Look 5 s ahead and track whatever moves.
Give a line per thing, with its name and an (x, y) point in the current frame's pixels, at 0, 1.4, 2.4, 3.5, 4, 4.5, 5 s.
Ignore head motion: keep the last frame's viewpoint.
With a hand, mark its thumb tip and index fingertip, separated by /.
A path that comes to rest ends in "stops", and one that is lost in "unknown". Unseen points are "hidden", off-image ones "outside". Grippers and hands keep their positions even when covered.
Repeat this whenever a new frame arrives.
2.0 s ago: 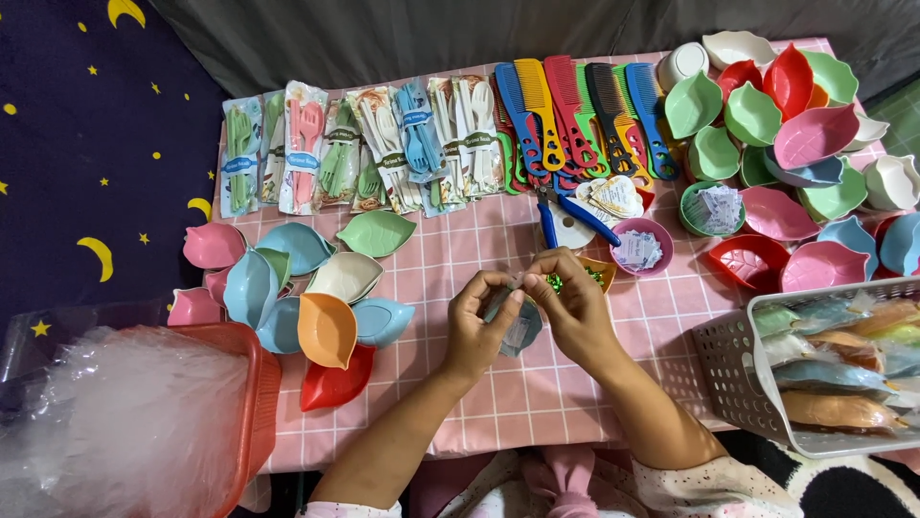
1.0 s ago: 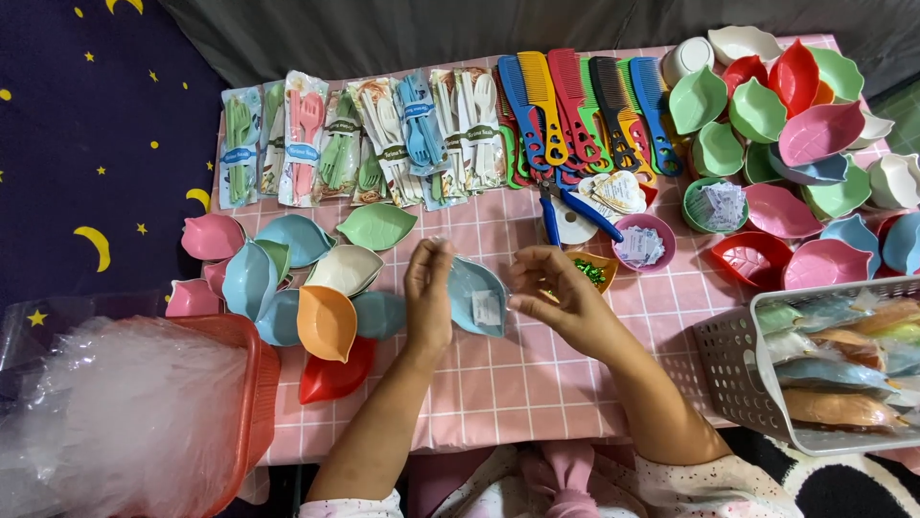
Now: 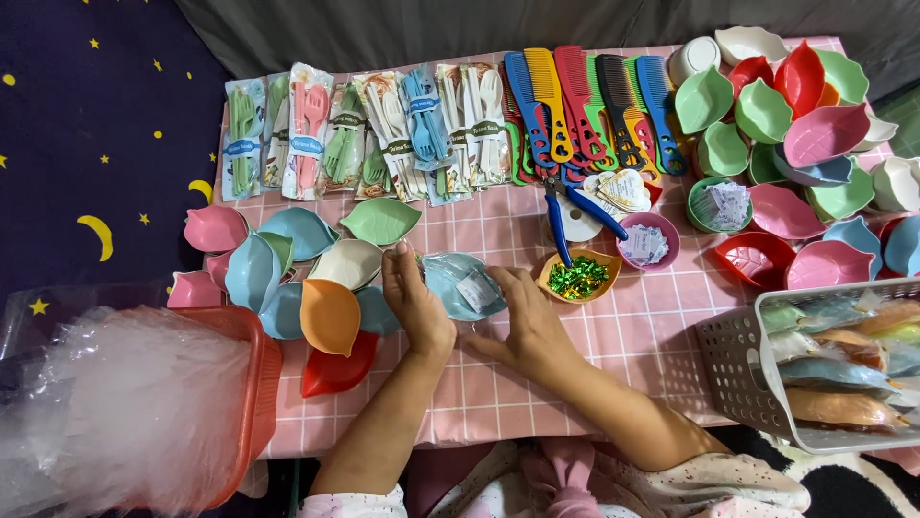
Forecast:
blue leaf dish in clear wrapper: (463, 286) (558, 283) outside (855, 395) (847, 394) (815, 397) (809, 405)
left hand: (402, 244)/(415, 265) (533, 320)/(540, 254) (529, 322)/(546, 281) (528, 318)/(545, 279) (532, 317)/(547, 282) (533, 317)/(550, 283) (534, 309)/(544, 275)
right hand: (462, 338)/(487, 267) (557, 289)/(556, 236) outside (848, 424)/(851, 414) (862, 417)/(855, 396) (822, 415)/(836, 413) (807, 418)/(824, 418)

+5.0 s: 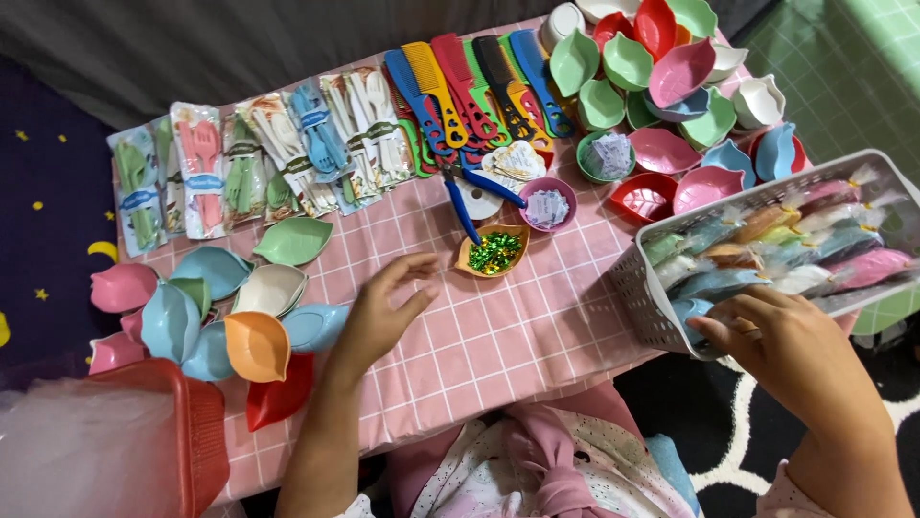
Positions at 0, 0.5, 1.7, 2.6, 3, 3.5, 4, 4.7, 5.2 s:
pink leaf dish: (681, 73) (681, 73) (681, 73) (681, 73) (681, 73) (693, 74) (610, 32) (423, 190) (420, 244)
clear plastic bag: hidden hidden hidden (442, 333) (446, 321) (452, 302) (459, 281) (400, 254) (410, 247)
left hand: (438, 290)/(442, 256) (164, 508)/outside outside/(94, 516) (420, 305)/(436, 300) (448, 307)/(444, 297) (457, 310)/(459, 302) (457, 277)/(454, 269) (416, 239)/(410, 235) (419, 228)/(399, 208)
right hand: (697, 329)/(714, 326) (696, 322)/(721, 326) (688, 322)/(712, 320) (742, 235)/(749, 222) (725, 48)/(730, 51) (711, 57)/(713, 69) (628, 36)/outside (456, 158)/(427, 140) (429, 197)/(399, 199)

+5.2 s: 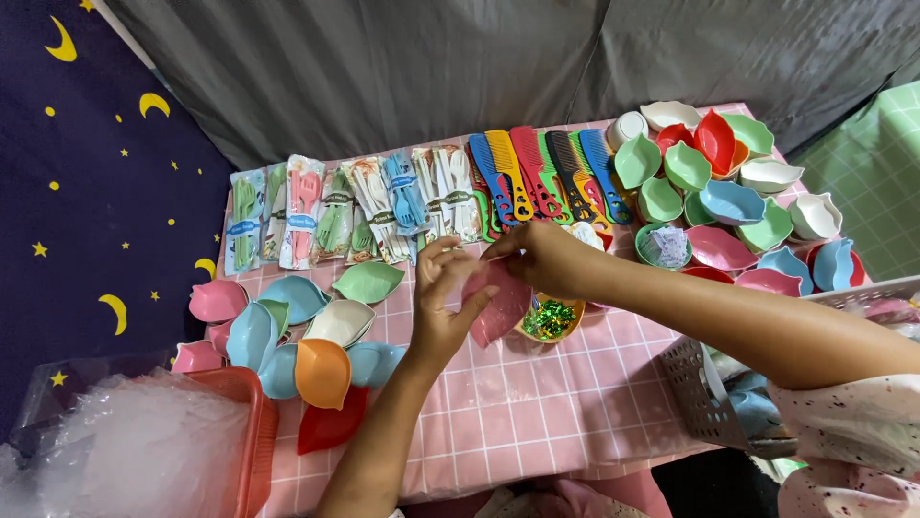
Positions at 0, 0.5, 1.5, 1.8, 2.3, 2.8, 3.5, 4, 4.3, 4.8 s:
pink leaf dish: (496, 301) (503, 308) (483, 317) (489, 319) (480, 317) (480, 317) (481, 316) (485, 318) (488, 318) (494, 336)
clear plastic bag: (484, 302) (500, 318) (481, 334) (488, 336) (478, 339) (478, 339) (479, 333) (482, 333) (485, 335) (489, 347)
white heart-shaped tag: hidden hidden hidden hidden hidden (585, 234) (595, 227) (546, 237) (531, 250) (499, 281)
left hand: (496, 287)/(482, 267) (490, 296)/(504, 287) (461, 299)/(477, 285) (475, 302)/(492, 287) (459, 295)/(475, 286) (461, 292)/(477, 287) (462, 294)/(477, 286) (467, 296)/(485, 284) (473, 298)/(491, 286) (474, 303)/(494, 295)
right hand: (507, 261)/(480, 259) (503, 266)/(486, 272) (528, 332)/(520, 305) (499, 295)/(491, 280) (596, 243)/(604, 240) (588, 245)/(601, 253) (603, 238)/(605, 242) (563, 246)/(561, 247) (550, 256)/(552, 244) (518, 276)/(511, 268)

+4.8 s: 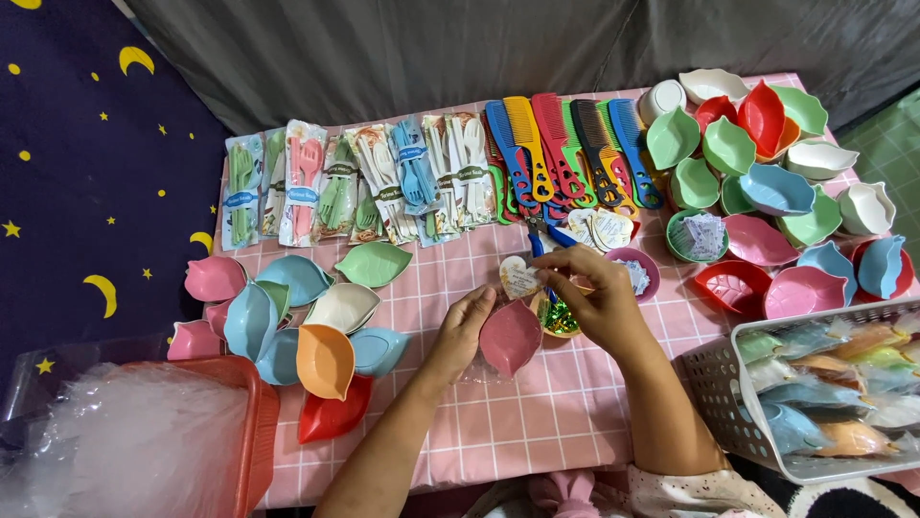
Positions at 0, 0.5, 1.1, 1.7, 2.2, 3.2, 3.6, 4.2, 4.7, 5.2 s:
pink leaf dish: (510, 338) (508, 347) (503, 360) (501, 342) (504, 324) (505, 344) (499, 368) (501, 369) (506, 374) (521, 361)
clear plastic bag: (503, 345) (504, 351) (501, 354) (500, 333) (503, 311) (507, 334) (503, 353) (502, 356) (505, 361) (520, 351)
white heart-shaped tag: (519, 278) (516, 291) (506, 330) (495, 349) (505, 333) (498, 354) (489, 376) (497, 376) (502, 381) (522, 368)
left hand: (488, 298)/(510, 289) (503, 288)/(521, 293) (504, 292)/(524, 290) (499, 308)/(508, 273) (483, 286)/(510, 281) (511, 312)/(520, 329) (511, 332)/(508, 354) (512, 326)/(513, 316) (519, 328)/(522, 332) (534, 337)/(528, 314)
right hand: (540, 273)/(533, 265) (536, 285)/(527, 277) (513, 311)/(516, 319) (522, 307)/(522, 307) (519, 291)/(514, 282) (533, 303)/(532, 254) (534, 311)/(518, 310) (519, 328)/(508, 297) (523, 331)/(516, 320) (527, 314)/(523, 310)

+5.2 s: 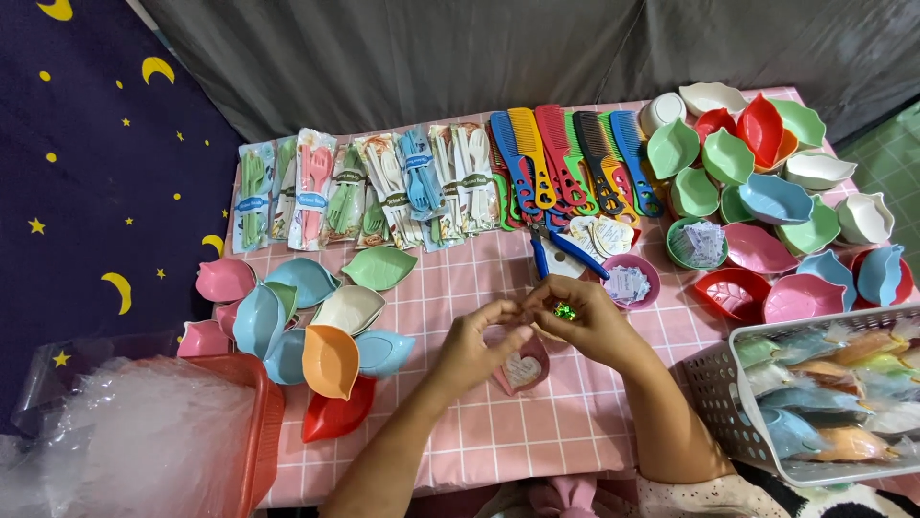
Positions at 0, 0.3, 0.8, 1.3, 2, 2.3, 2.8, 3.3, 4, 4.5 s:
pink leaf dish: (520, 363) (517, 359) (505, 350) (521, 357) (518, 355) (509, 365) (513, 358) (499, 367) (513, 360) (517, 364)
clear plastic bag: (520, 353) (517, 348) (506, 340) (518, 347) (516, 345) (509, 354) (513, 350) (500, 357) (515, 352) (517, 354)
white heart-shaped tag: (522, 370) (519, 364) (505, 356) (524, 361) (518, 358) (510, 369) (512, 364) (496, 377) (513, 366) (517, 369)
left hand: (534, 340)/(528, 317) (515, 318)/(527, 315) (500, 306)/(503, 301) (505, 315)/(509, 307) (509, 321)/(506, 312) (503, 315)/(501, 316) (507, 318)/(508, 309) (515, 315)/(517, 304) (515, 321)/(514, 314) (521, 326)/(514, 307)
right hand: (527, 316)/(523, 312) (517, 313)/(510, 289) (514, 318)/(510, 319) (519, 313)/(510, 306) (523, 316)/(513, 289) (516, 318)/(508, 316) (520, 313)/(510, 309) (522, 316)/(513, 308) stops

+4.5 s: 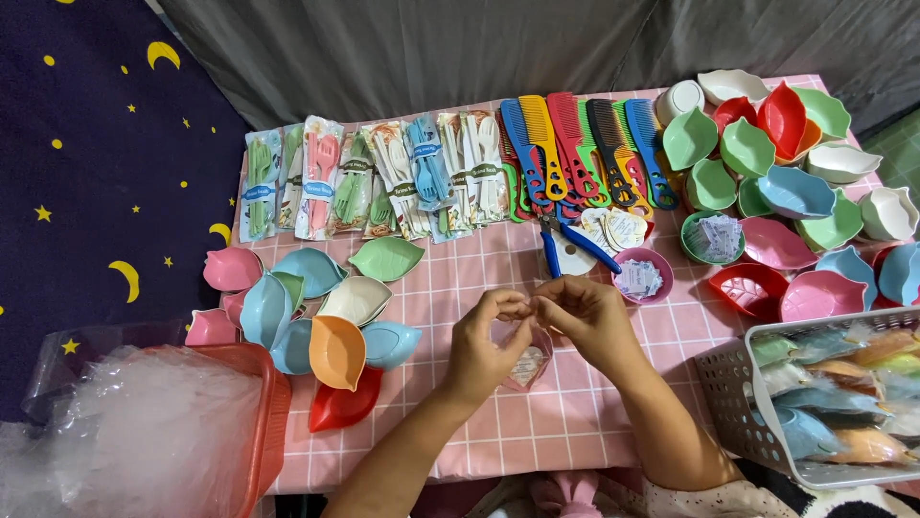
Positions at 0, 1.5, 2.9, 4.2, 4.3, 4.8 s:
pink leaf dish: (526, 358) (502, 315) (496, 315) (528, 383) (526, 383) (505, 344)
clear plastic bag: (526, 348) (502, 312) (493, 317) (526, 375) (524, 375) (509, 337)
white heart-shaped tag: (526, 364) (509, 323) (503, 320) (532, 394) (530, 396) hidden
left hand: (530, 320)/(524, 301) (479, 274)/(495, 276) (462, 274)/(469, 278) (521, 324)/(521, 333) (519, 322)/(518, 328) (525, 316)/(527, 314)
right hand: (531, 303)/(527, 300) (482, 340)/(509, 283) (583, 290)/(584, 283) (549, 299)/(548, 293) (543, 304)/(541, 296) (534, 309)/(533, 301)

